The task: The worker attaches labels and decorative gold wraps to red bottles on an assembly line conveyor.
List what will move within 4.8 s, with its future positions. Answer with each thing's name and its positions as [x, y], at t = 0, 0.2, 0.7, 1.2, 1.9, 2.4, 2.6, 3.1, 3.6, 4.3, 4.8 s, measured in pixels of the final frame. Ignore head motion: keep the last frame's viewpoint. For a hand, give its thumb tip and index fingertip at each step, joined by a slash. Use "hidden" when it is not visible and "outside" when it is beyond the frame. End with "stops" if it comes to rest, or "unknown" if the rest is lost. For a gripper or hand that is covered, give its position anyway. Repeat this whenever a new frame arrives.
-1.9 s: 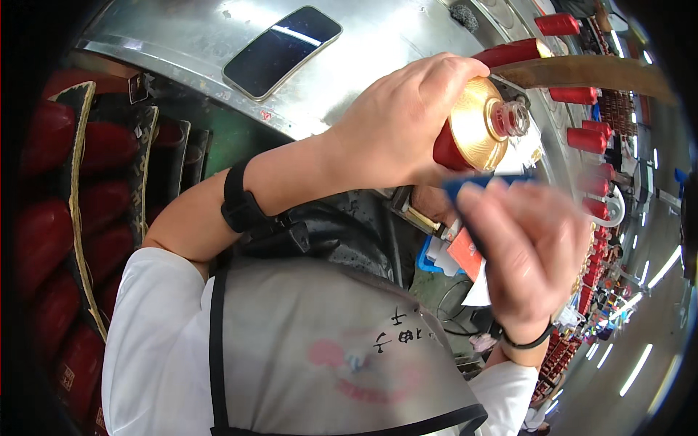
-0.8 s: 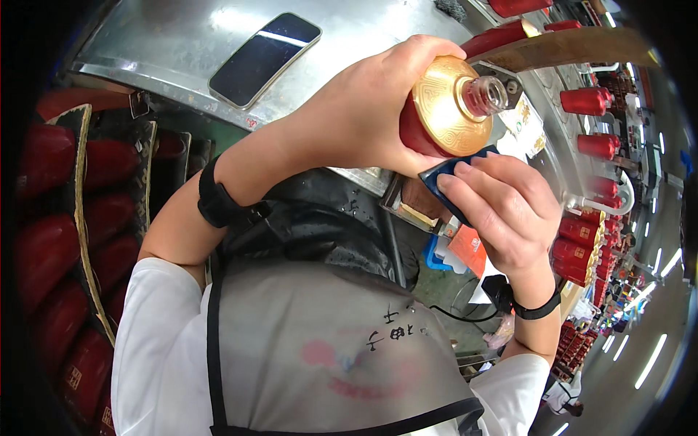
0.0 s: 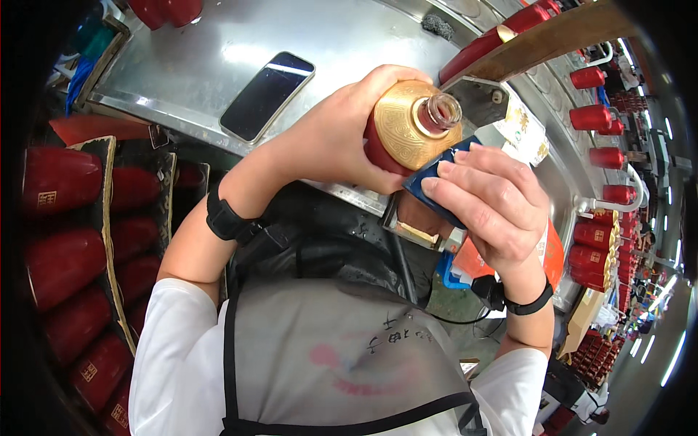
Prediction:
red bottle with gold shoulder: [408, 129] [408, 129] [420, 125] [433, 129] [428, 135] [425, 147] [432, 153] [448, 178] [426, 132] [419, 123] [420, 128]
blue squeegee: [434, 180] [432, 191] [398, 218] [420, 184] [456, 203] [501, 163] [517, 122] [406, 83] [538, 57] [434, 202] [475, 173]
left hand: [403, 174]/[427, 82] [406, 176]/[426, 84] [432, 173]/[406, 73] [419, 166]/[438, 90] [416, 187]/[431, 89] [412, 197]/[429, 93] [412, 198]/[435, 100] [416, 200]/[439, 131] [417, 184]/[408, 69] [432, 179]/[402, 84] [433, 168]/[385, 81]
right hand: [454, 207]/[440, 180] [452, 213]/[439, 187] [431, 226]/[411, 191] [428, 203]/[402, 170] [446, 213]/[429, 195] [484, 152]/[497, 132] [495, 119]/[502, 92] [407, 114]/[400, 85] [522, 57]/[526, 38] [437, 195]/[427, 168] [433, 179]/[420, 146]

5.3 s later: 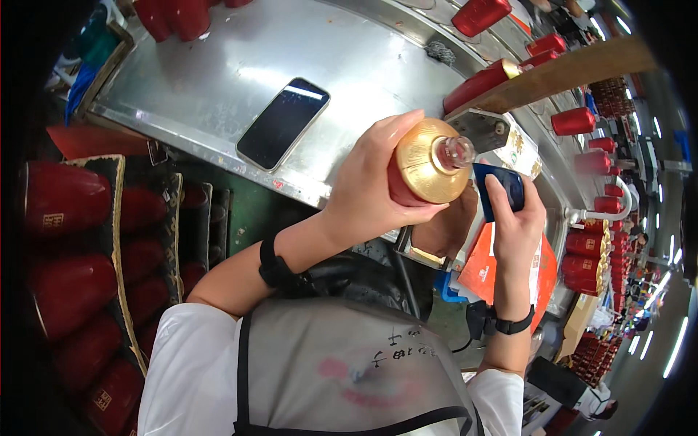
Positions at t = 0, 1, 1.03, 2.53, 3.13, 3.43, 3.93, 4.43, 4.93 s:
red bottle with gold shoulder: [425, 163] [445, 189] [446, 190] [458, 187] [458, 187] [461, 184] [465, 187] [467, 185] [458, 190]
blue squeegee: [499, 191] [536, 245] [531, 236] [512, 189] [558, 221] [584, 242] [581, 262] [514, 208] [472, 260]
large gold character decal with green seal: hidden [541, 159] [541, 159] [522, 172] [568, 208] [599, 211] [610, 244] [509, 183] [500, 192]
left hand: [434, 206]/[415, 120] [479, 149]/[470, 132] [479, 149]/[470, 133] [464, 184]/[450, 122] [427, 253]/[456, 146] [428, 242]/[469, 159] [443, 242]/[457, 156] [460, 248]/[460, 149] [495, 178]/[453, 131]
right hand: [488, 181]/[492, 176] [541, 216]/[531, 220] [535, 205]/[527, 208] [508, 168]/[512, 177] [568, 205]/[569, 202] [591, 211]/[592, 199] [563, 245]/[563, 236] [500, 166]/[503, 162] [469, 217]/[482, 186]

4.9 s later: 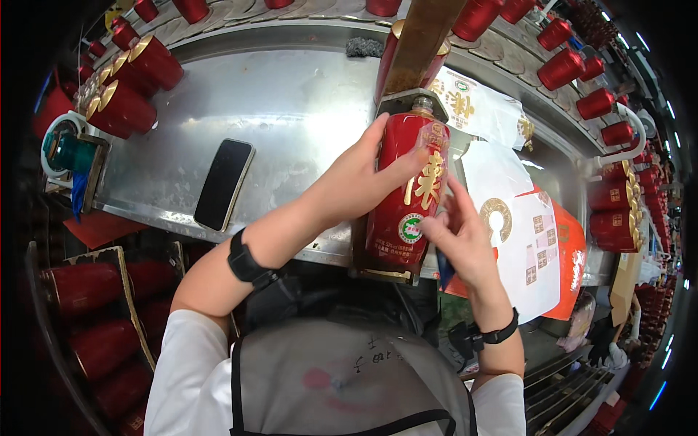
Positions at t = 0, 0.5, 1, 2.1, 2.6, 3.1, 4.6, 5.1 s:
blue squeegee: [445, 265] [434, 272] [438, 270] [443, 265] [464, 229] [428, 111] [416, 286] [430, 260]
large gold character decal with green seal: [423, 185] [422, 179] [416, 180] [414, 181] [415, 178] [415, 176] [407, 182] [379, 205]
left hand: [427, 166]/[386, 126] [429, 138]/[397, 121] [428, 135]/[406, 124] [420, 170]/[407, 140] [416, 217]/[384, 140] [409, 241]/[375, 142] [395, 226]/[380, 150] [397, 254]/[385, 160]
right hand: [422, 219]/[443, 174] [405, 235]/[435, 176] [409, 232]/[434, 177] [417, 228]/[433, 172] [465, 187]/[460, 164] [431, 132]/[436, 112] [444, 290]/[425, 278] [433, 270]/[427, 248]

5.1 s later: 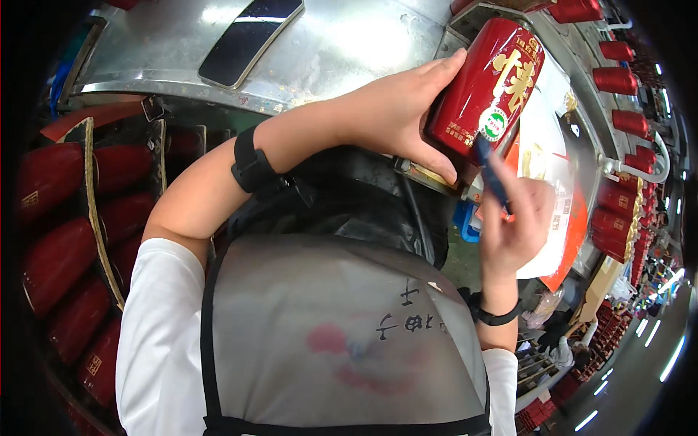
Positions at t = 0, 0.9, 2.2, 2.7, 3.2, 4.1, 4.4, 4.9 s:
blue squeegee: [493, 174] [528, 52] hidden hidden [504, 158] [523, 168] [558, 88] [577, 51]
large gold character decal with green seal: [511, 80] [508, 95] [480, 83] [478, 78] [502, 72] [520, 87] [523, 92] [509, 92]
left hand: [454, 158]/[469, 56] [443, 158]/[458, 72] [409, 150]/[448, 67] [408, 147]/[451, 67] [423, 142]/[452, 61] [458, 150]/[478, 66] [457, 148]/[476, 60] [436, 156]/[462, 67]
right hand: [488, 188]/[499, 158] [525, 76]/[525, 63] [502, 118]/[498, 103] [524, 99]/[521, 79] [493, 187]/[492, 161] [502, 176]/[502, 138] [544, 94]/[549, 83] [554, 58]/[554, 45]

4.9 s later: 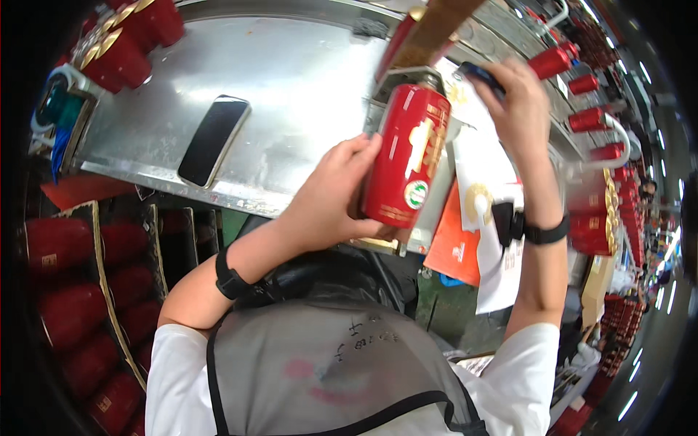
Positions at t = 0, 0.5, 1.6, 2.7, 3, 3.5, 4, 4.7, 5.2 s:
red bottle with gold shoulder: [407, 155] [395, 147] [409, 153] stops
blue squeegee: [482, 78] hidden hidden [450, 194] [444, 186] [440, 208] stops
large gold character decal with green seal: [425, 146] [379, 127] hidden hidden hidden hidden hidden hidden hidden
square gold seal decal with 2026: hidden hidden [521, 174] [424, 134] [426, 124] stops
left hand: [372, 220]/[377, 138] [339, 205]/[357, 134] [387, 231]/[385, 129] [416, 162]/[388, 97] [417, 151]/[395, 97] [411, 142]/[396, 96] [415, 133]/[399, 98] stops
right hand: [460, 97]/[459, 83] [427, 172]/[421, 163] [531, 166]/[531, 168] [424, 142]/[436, 112] [423, 133]/[432, 109] [420, 158]/[434, 121] [422, 157]/[425, 131] stops

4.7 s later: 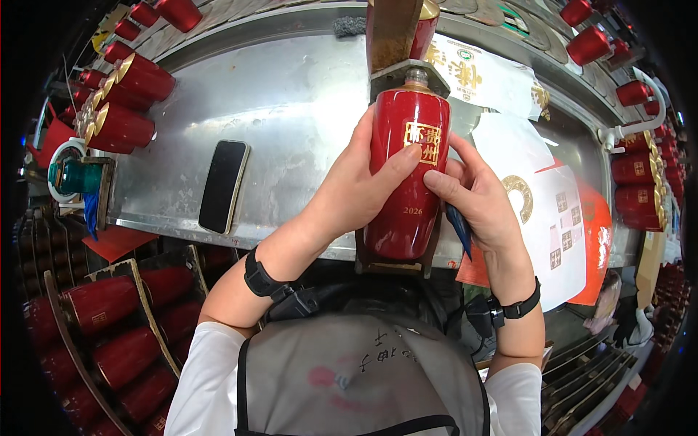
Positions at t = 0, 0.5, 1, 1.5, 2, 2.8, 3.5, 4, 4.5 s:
blue squeegee: [459, 228] [459, 225] [446, 248] [434, 248] [435, 245] [483, 103] [459, 111] [466, 63] [421, 194]
left hand: [417, 150]/[393, 106] [417, 149]/[398, 108] [426, 184]/[399, 115] [429, 185]/[401, 119] [431, 184]/[405, 120] [432, 196]/[399, 112] [369, 230]/[350, 111] [316, 122]/[329, 101] [365, 89]/[378, 98]
right hand: [427, 177]/[434, 133] [427, 177]/[433, 133] [448, 241]/[454, 212] [440, 237]/[453, 228] [440, 236]/[454, 228] [471, 111]/[473, 88] [463, 136]/[453, 108] [443, 99]/[437, 85] [434, 184]/[416, 161]

